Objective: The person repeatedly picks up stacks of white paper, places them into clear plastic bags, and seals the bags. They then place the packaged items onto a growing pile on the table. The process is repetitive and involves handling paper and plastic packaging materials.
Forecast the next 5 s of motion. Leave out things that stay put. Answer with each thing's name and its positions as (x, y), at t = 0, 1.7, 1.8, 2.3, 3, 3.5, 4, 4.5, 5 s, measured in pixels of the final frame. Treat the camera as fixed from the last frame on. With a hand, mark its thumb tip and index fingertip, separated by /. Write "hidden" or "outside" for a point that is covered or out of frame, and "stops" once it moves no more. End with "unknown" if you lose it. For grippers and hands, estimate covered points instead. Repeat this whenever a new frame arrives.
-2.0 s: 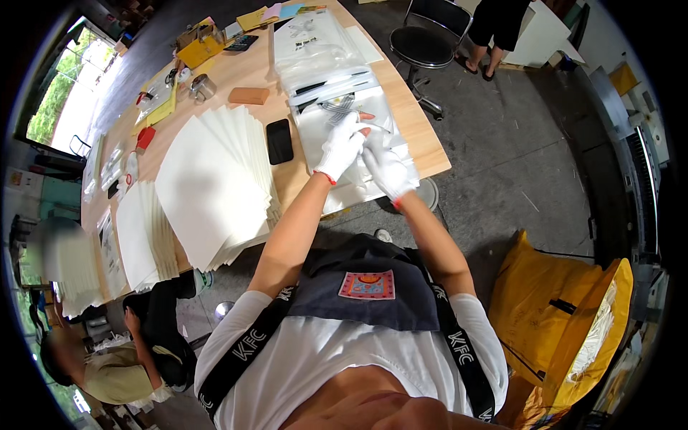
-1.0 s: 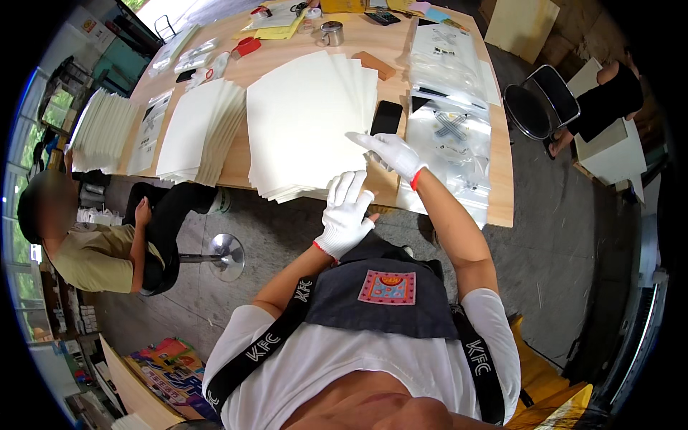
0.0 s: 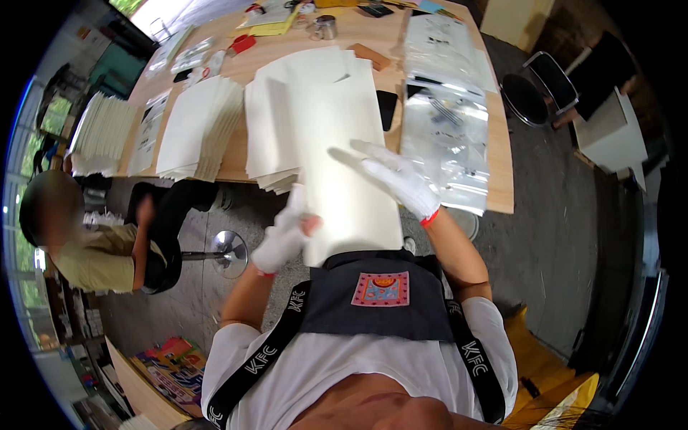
stack of white paper: (344, 172) (443, 177) (441, 177) (433, 193) (449, 159) (496, 106) (501, 17) (439, 12) (443, 34)
clear printed plastic bag: (446, 140) (441, 154) (440, 155) (432, 189) (446, 164) (491, 113) (489, 31) (438, 20) (441, 42)
left hand: (321, 217)/(309, 177) (451, 205)/(456, 204) (449, 210)/(453, 209) (378, 223)/(375, 219) (363, 211)/(358, 213) (460, 213)/(453, 210) (455, 170)/(449, 164) (423, 166)/(421, 166) (433, 187)/(430, 181)
right hand: (365, 164)/(359, 150) (450, 220)/(461, 206) (455, 219)/(466, 207) (452, 262)/(455, 268) (471, 206)/(470, 197) (496, 170)/(504, 160) (529, 32)/(537, 24) (470, 37)/(471, 38) (483, 64)/(488, 64)

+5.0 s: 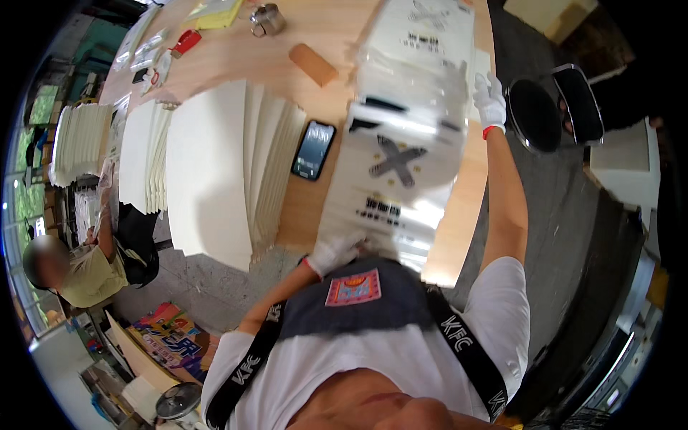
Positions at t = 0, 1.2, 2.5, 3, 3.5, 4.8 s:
stack of white paper: (210, 172) (210, 172) (214, 174) (235, 202) (241, 220) (404, 317)
clear printed plastic bag: (389, 188) (388, 186) (359, 236) (359, 236) (359, 236) (380, 219)
left hand: (360, 249)/(360, 242) (377, 219)/(377, 217) (273, 289)/(265, 276) (221, 270)/(238, 261) (203, 279)/(206, 256) (414, 247)/(435, 224)
right hand: (476, 81)/(487, 78) (390, 239)/(392, 238) (260, 241)/(273, 239) (263, 287)/(279, 298) (268, 250)/(267, 227) (384, 353)/(392, 348)

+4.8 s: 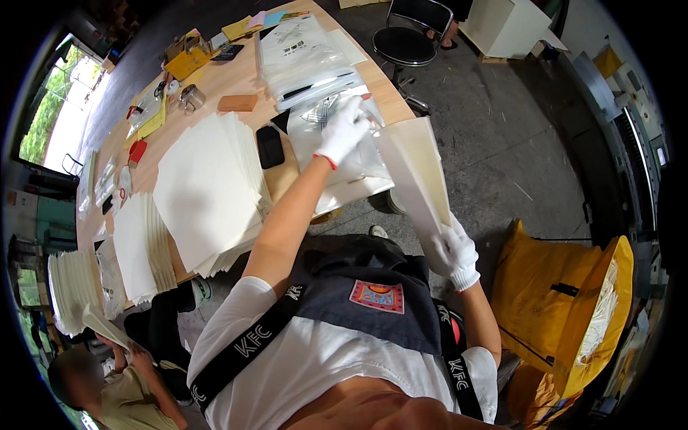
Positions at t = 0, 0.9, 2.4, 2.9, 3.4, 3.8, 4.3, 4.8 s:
stack of white paper: (417, 183) (364, 130) (352, 142) (271, 39) (260, 14) (296, 39) (293, 47) (293, 47)
clear printed plastic bag: (339, 134) (353, 124) (354, 150) (272, 49) (263, 17) (298, 46) (295, 52) (295, 52)
clear printed plastic bag: hidden (340, 165) (340, 165) (340, 165) (340, 165) (340, 165) (342, 149) (345, 140)
left hand: (369, 120)/(368, 99) (408, 191)/(420, 189) (295, 250)/(290, 251) (342, 119)/(338, 118) (334, 149)/(328, 154) (345, 177)/(344, 175) (358, 187)/(352, 181) (360, 177)/(360, 179)
right hand: (438, 237)/(438, 224) (368, 183)/(366, 171) (409, 184)/(407, 172) (323, 72)/(322, 66) (308, 11)/(306, 13) (331, 56)/(337, 53) (383, 114)/(380, 107) (378, 206)/(376, 199)

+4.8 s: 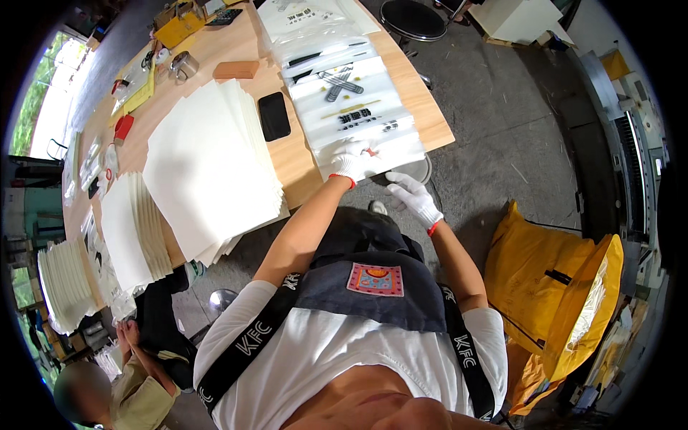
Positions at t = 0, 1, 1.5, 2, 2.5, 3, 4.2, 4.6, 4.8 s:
stack of white paper: (204, 174) (204, 174) (204, 174) (206, 175) (230, 179) (257, 205) (395, 156) (372, 136) (361, 144)
clear printed plastic bag: (353, 113) (355, 105) (352, 111) (352, 111) (352, 111) (352, 111) (369, 118) (362, 119) (355, 133)
left hand: (371, 153)/(370, 155) (361, 93)/(362, 74) (311, 221)/(307, 210) (295, 234)/(288, 228) (268, 253)/(267, 241) (243, 268)/(241, 253) (401, 188)/(419, 185) (412, 163)/(424, 160) (387, 186)/(394, 184)
right hand: (392, 186)/(389, 178) (347, 127)/(346, 112) (302, 176)/(304, 189) (265, 196)/(288, 196) (302, 191)/(317, 208) (299, 181)/(282, 168) (422, 153)/(411, 152) (389, 166)/(389, 150) (414, 185)/(416, 170)

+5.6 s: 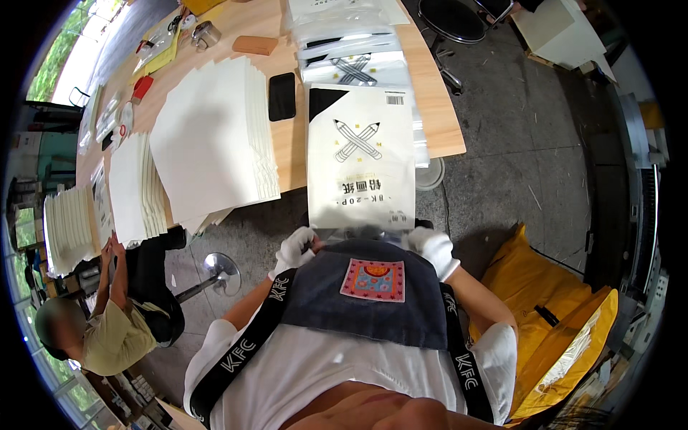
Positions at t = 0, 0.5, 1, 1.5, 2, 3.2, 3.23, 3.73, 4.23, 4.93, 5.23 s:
stack of white paper: (361, 159) (380, 139) (380, 146) (401, 86) outside outside stops
clear printed plastic bag: (361, 163) (379, 145) (378, 156) (403, 98) outside outside stops
clear printed plastic bag: (355, 73) (355, 73) (355, 73) (355, 73) (355, 73) (359, 105) (359, 105) (353, 104) (364, 103) (347, 111) (347, 111)
left hand: (320, 243)/(314, 241) (326, 205)/(319, 205) (322, 200)/(327, 201) (402, 188)/(387, 185) (335, 112)/(327, 99) (370, 146)/(366, 145) (370, 145)/(366, 144) (354, 112)/(357, 109) (388, 90)/(397, 79) (286, 233)/(286, 229) (266, 234)/(267, 230)
right hand: (409, 237)/(411, 234) (454, 193)/(450, 199) (408, 239)/(405, 240) (397, 186)/(392, 169) outside (446, 137)/(440, 129) (442, 147)/(437, 138) (380, 130)/(380, 137) (364, 111)/(368, 88) (271, 192)/(278, 201) (237, 178)/(254, 194)

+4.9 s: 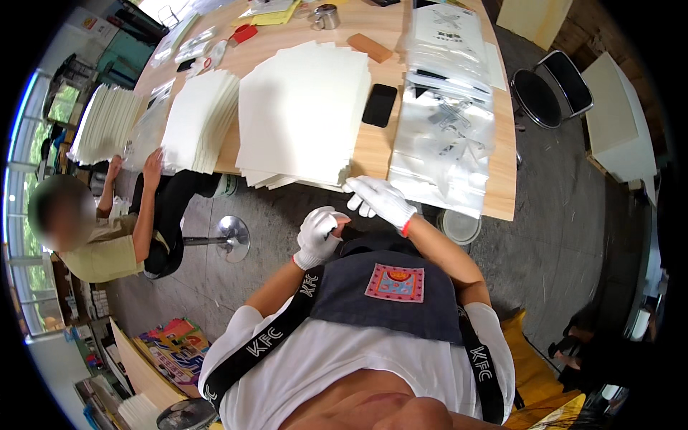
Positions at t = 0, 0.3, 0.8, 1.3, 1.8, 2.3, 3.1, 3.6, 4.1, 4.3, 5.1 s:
stack of white paper: (296, 116) (294, 118) (338, 164) (323, 162) (332, 172) (331, 171) (520, 173) (484, 182) (461, 171) (462, 155) (431, 186)
clear printed plastic bag: (443, 145) (443, 145) (443, 145) (443, 145) (443, 145) (443, 145) (443, 145) (469, 131) (466, 135) (456, 140) (434, 179)
left hand: (343, 224)/(346, 221) (322, 217)/(323, 214) (292, 210)/(303, 204) (288, 212)/(284, 184) (287, 217)/(290, 194) (282, 215)/(284, 192) (448, 173)/(444, 139) (486, 121)/(506, 111) (478, 201)/(496, 201) (482, 220)/(487, 220) (378, 220)/(375, 219)
right hand: (352, 181)/(349, 193) (328, 154)/(332, 176) (390, 206)/(394, 193) (351, 174)/(350, 153) (396, 222)/(385, 209) (385, 170)/(374, 157) (502, 225)/(505, 222) (488, 248)/(493, 247) (476, 196)/(476, 190) (454, 197)/(460, 183) (458, 254)/(464, 257)

